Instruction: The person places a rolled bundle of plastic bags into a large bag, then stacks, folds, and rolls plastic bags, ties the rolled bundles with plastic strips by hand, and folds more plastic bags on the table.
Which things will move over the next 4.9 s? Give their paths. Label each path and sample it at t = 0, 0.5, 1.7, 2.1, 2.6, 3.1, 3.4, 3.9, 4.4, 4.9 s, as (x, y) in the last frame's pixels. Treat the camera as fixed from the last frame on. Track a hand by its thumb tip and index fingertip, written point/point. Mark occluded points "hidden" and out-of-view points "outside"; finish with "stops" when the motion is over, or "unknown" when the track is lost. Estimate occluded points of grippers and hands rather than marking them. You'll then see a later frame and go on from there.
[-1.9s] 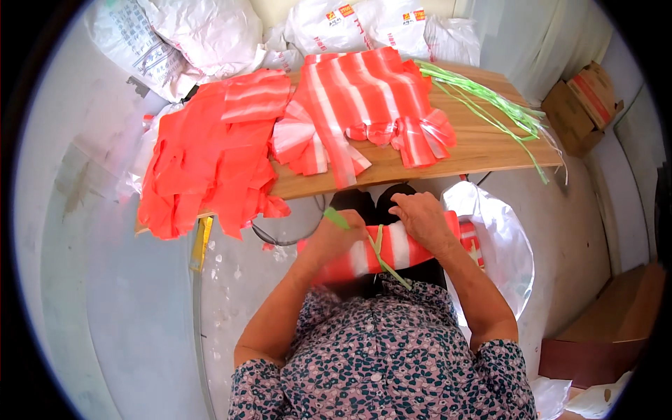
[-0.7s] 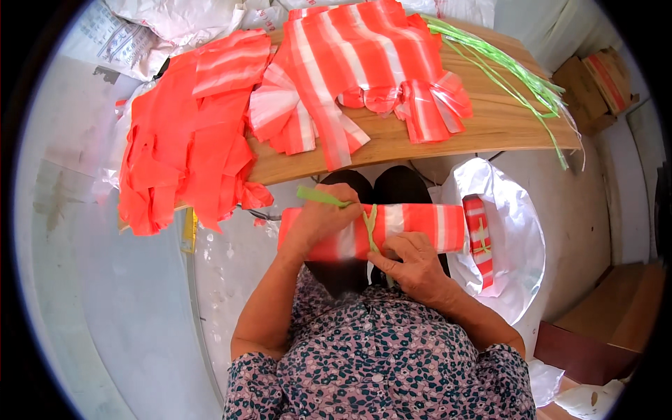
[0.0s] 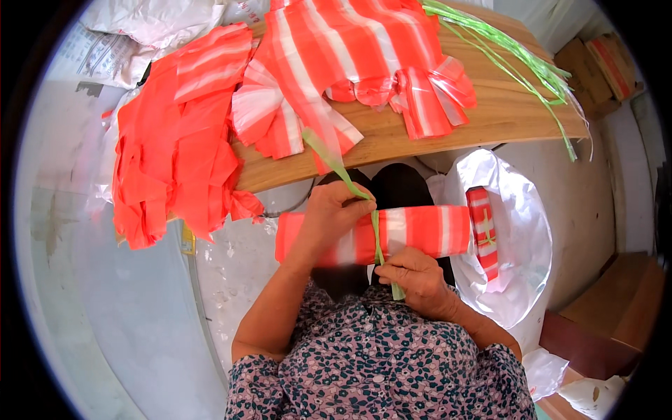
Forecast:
green plastic tying strip: (375, 223) (389, 237) (379, 238) (380, 245) (382, 237) (383, 231) stops
left hand: (368, 201)/(367, 202) (385, 224)/(387, 225) (377, 238)/(379, 232) (379, 235)/(382, 232) (376, 236)/(384, 220) (379, 233)/(379, 223) (377, 233)/(377, 224) (373, 235)/(374, 230) (361, 236)/(355, 232) (355, 246)/(346, 216)
right hand: (389, 281)/(382, 270) (398, 234)/(398, 220) (387, 247)/(388, 241) (397, 224)/(389, 217) (392, 227)/(387, 221) (397, 226)/(392, 219) (397, 226)/(394, 218) (407, 230)/(408, 225) (410, 231)/(412, 229) (399, 241)/(404, 218)

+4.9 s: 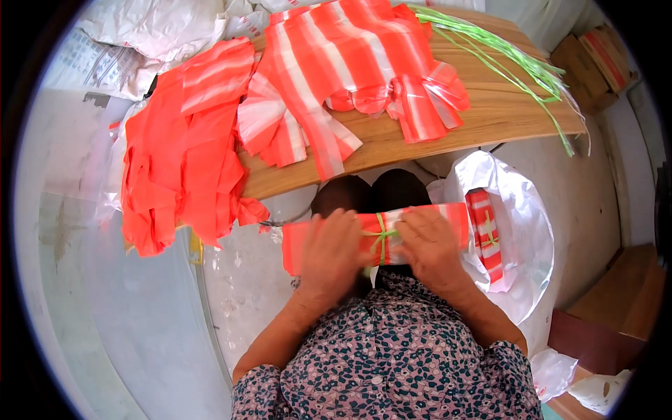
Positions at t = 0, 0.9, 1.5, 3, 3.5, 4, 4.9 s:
rolled bundle of red and white striped bags: (378, 238) (375, 239) (337, 145) (332, 146) stops
green plastic tying strip: (383, 234) (382, 235) (338, 139) (341, 140) (330, 143) stops
left hand: (357, 249)/(348, 220) (299, 232)/(291, 216) (263, 149)/(251, 129) (350, 154)/(322, 121) (290, 161)/(278, 143) (310, 162)/(295, 139) (328, 171)/(300, 137)
right hand: (400, 243)/(404, 220) (447, 215)/(448, 197) (409, 127)/(418, 103) (339, 148)/(339, 118) (361, 150)/(371, 117) (362, 186)/(355, 155) (353, 173)/(348, 167)

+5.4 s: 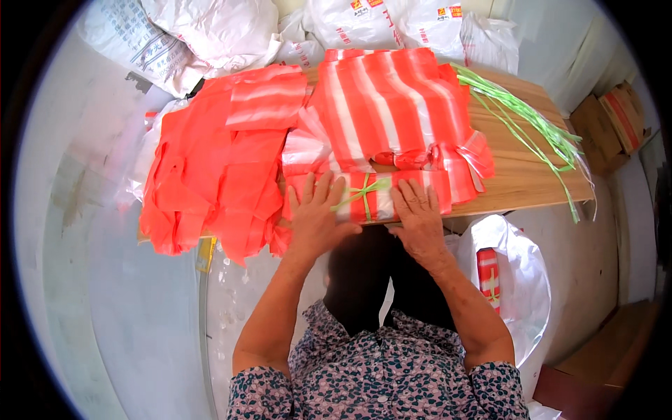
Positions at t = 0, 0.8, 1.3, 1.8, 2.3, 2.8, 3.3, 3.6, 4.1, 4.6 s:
rolled bundle of red and white striped bags: (368, 196) (362, 193) (361, 192) (362, 194) (358, 195) (359, 194) (359, 195) (357, 194) (360, 203) (359, 211)
green plastic tying strip: (364, 191) (356, 180) (361, 192) (363, 193) (363, 193) (364, 192) (362, 193) (359, 193) (357, 202) (361, 211)
left hand: (353, 226)/(338, 178) (311, 207)/(307, 169) (313, 187)/(312, 159) (311, 214)/(294, 184) (302, 219)/(299, 203) (304, 215)/(303, 196) (303, 235)/(288, 209) (342, 230)/(348, 226) (329, 222)/(342, 218) (339, 227)/(347, 221)
right hand: (398, 223)/(394, 194) (430, 193)/(425, 176) (406, 178)/(407, 157) (400, 216)/(401, 184) (412, 215)/(413, 186) (415, 213)/(414, 185) (417, 213)/(416, 186) (421, 211)/(412, 191) (412, 241)/(408, 218) (405, 241)/(396, 215)

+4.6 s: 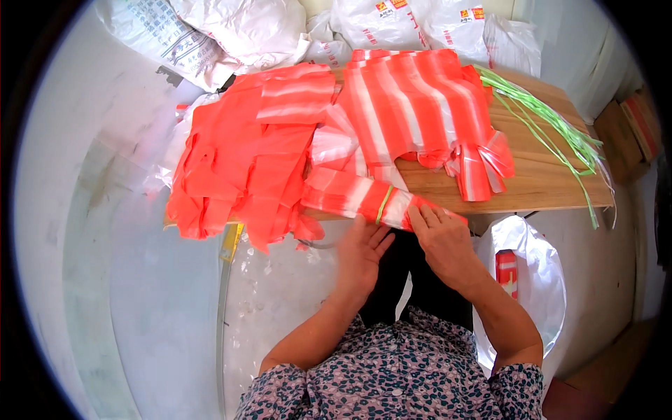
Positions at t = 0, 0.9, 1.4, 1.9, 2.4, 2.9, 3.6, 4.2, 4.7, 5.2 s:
rolled bundle of red and white striped bags: (383, 204) (422, 254) (509, 268) (492, 302) (462, 305) (476, 294) (470, 297) (479, 301) (491, 291) hidden
green plastic tying strip: (384, 204) (475, 267) (509, 293) (495, 302) (460, 304) (475, 294) (468, 296) (476, 301) hidden hidden
left hand: (363, 217)/(371, 213) (416, 261)/(398, 215) (422, 219)/(421, 215) (400, 236)/(403, 232) (399, 236)/(403, 232) (402, 236)/(406, 232) (407, 235)/(410, 232) (413, 242)/(415, 237) (421, 243)/(421, 239) (424, 244)/(425, 240)
right hand: (426, 235)/(418, 209) (448, 283)/(447, 251) (526, 299)/(526, 283) (508, 303)/(507, 291) (475, 302)/(478, 296) (489, 299)/(488, 293) (485, 296)/(485, 291) (487, 301)/(487, 297) (495, 288)/(497, 286) (491, 230)/(491, 223)

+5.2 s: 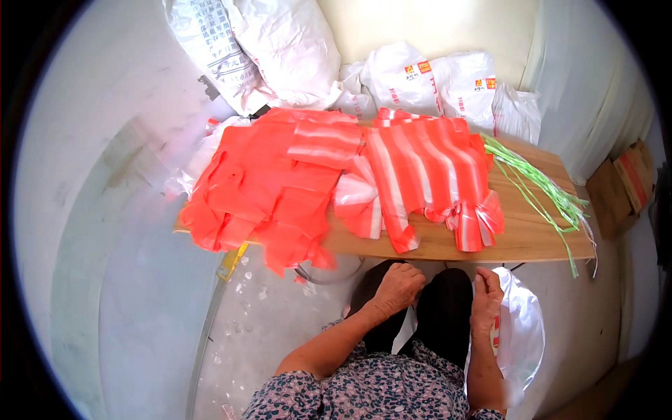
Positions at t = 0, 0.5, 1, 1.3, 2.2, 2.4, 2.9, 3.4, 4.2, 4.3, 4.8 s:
red and white striped plastic bag: (425, 168) (425, 168) (424, 170) (421, 166) (420, 165) (423, 165) (424, 167) (426, 164) (421, 170) (416, 173) (412, 189)
left hand: (419, 286)/(420, 283) (403, 244)/(401, 227) (417, 224)/(407, 201) (411, 216)/(409, 196) (387, 211)/(379, 191) (402, 223)/(397, 212) (419, 200)/(421, 205) (419, 190)/(421, 196) (411, 210)/(406, 210) (398, 212)/(395, 214) (355, 177)/(376, 170)
right hand: (478, 277)/(479, 271) (447, 202)/(445, 196) (458, 194)/(459, 186) (455, 197)/(455, 189) (440, 215)/(437, 212) (440, 211)/(438, 215) (438, 206)/(437, 226) (429, 220)/(441, 195) (430, 218)/(430, 203) (427, 222)/(427, 207) (400, 229)/(402, 220)

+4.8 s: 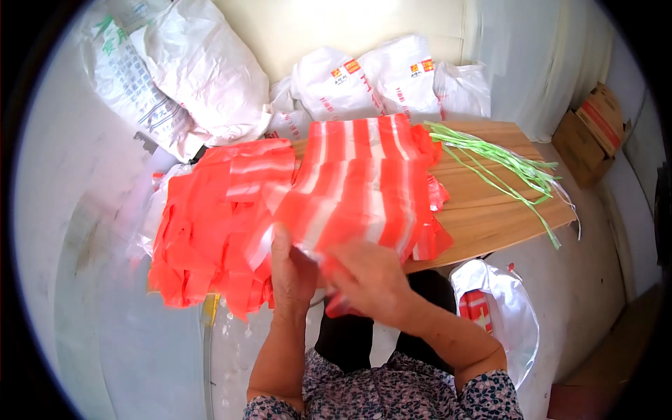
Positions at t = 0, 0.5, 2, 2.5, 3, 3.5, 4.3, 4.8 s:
red and white striped plastic bag: (352, 210) (317, 224) (273, 207) (266, 199) (282, 211) (273, 211) (290, 194) (288, 194)
left hand: (276, 223)/(303, 204) (294, 262)/(320, 223) (206, 195)/(211, 189) (186, 173)/(199, 167) (217, 179)/(221, 173) (189, 194)/(206, 175) (247, 222)/(214, 189) (272, 237)/(267, 213)
right hand: (335, 267)/(335, 257) (332, 146)/(326, 149) (305, 75)/(301, 85) (288, 53)/(288, 64) (295, 63)/(287, 74) (308, 68)/(306, 76) (308, 40)/(308, 44) (311, 60)/(313, 55)

